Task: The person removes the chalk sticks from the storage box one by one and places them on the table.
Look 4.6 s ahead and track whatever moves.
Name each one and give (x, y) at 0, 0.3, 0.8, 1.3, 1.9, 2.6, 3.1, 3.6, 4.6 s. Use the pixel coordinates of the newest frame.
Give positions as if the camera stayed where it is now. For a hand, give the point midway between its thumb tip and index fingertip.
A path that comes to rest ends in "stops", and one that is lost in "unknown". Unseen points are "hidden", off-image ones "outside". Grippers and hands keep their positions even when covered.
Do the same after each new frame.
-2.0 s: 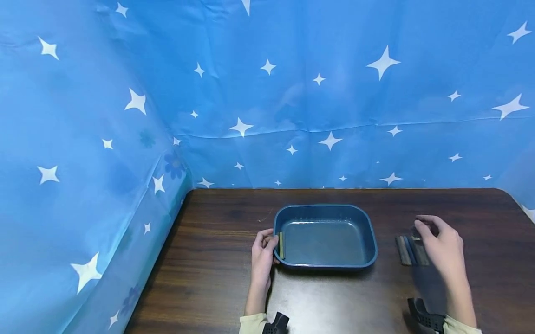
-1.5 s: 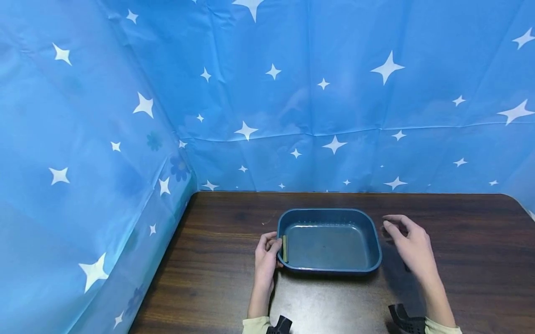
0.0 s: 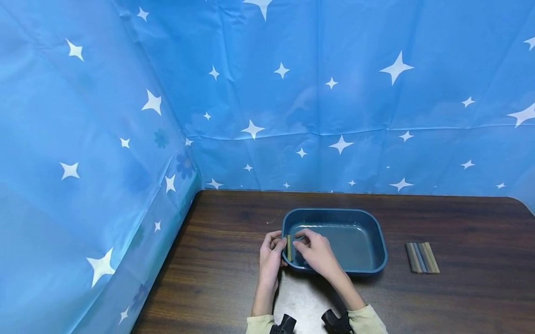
yellow-green chalk stick: (289, 248) (289, 248) (288, 246) (289, 247) (297, 243) (326, 231) (343, 227) (363, 226) (395, 230)
right hand: (286, 235) (283, 235) (282, 235) (283, 236) (288, 232) (316, 221) (332, 216) (351, 214) (381, 219)

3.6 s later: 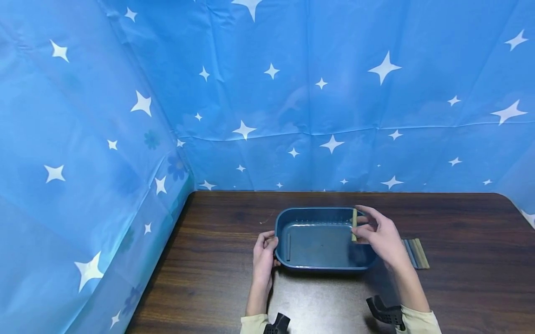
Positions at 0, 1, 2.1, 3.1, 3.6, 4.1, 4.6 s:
yellow-green chalk stick: (354, 225) (386, 227) (422, 233) (427, 249) stops
right hand: (343, 213) (372, 217) (406, 226) (415, 242) (414, 242) (418, 240) (419, 229)

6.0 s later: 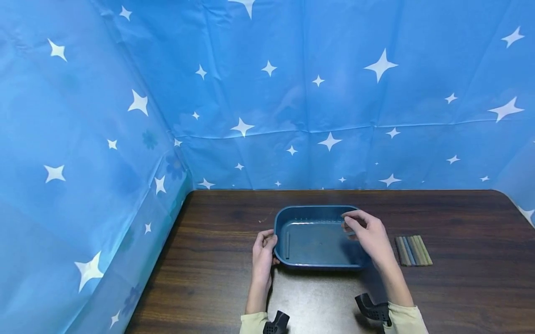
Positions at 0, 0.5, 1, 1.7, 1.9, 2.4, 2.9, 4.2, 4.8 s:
grey-blue chalk stick: (288, 245) (288, 245) (288, 245) (288, 245) (288, 245) (286, 243) (281, 242) (282, 238) (295, 229)
right hand: (333, 213) (310, 218) (299, 223) (290, 226) (286, 228) (277, 232) (273, 231) (275, 228) (287, 219)

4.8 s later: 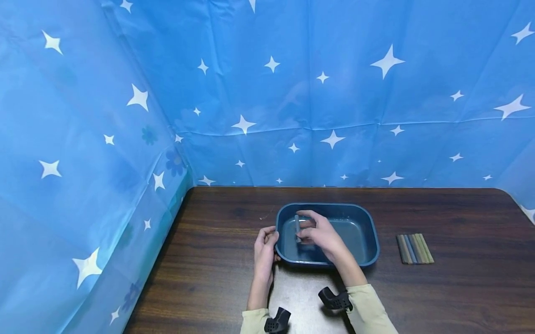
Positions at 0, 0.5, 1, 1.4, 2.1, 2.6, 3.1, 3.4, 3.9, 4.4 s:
grey-blue chalk stick: (298, 228) (310, 227) (324, 225) (338, 223) (365, 223) (384, 224) (403, 226) (416, 228) (429, 235) (432, 242)
right hand: (290, 218) (301, 216) (314, 212) (327, 209) (352, 207) (368, 207) (386, 213) (397, 215) (412, 223) (416, 230)

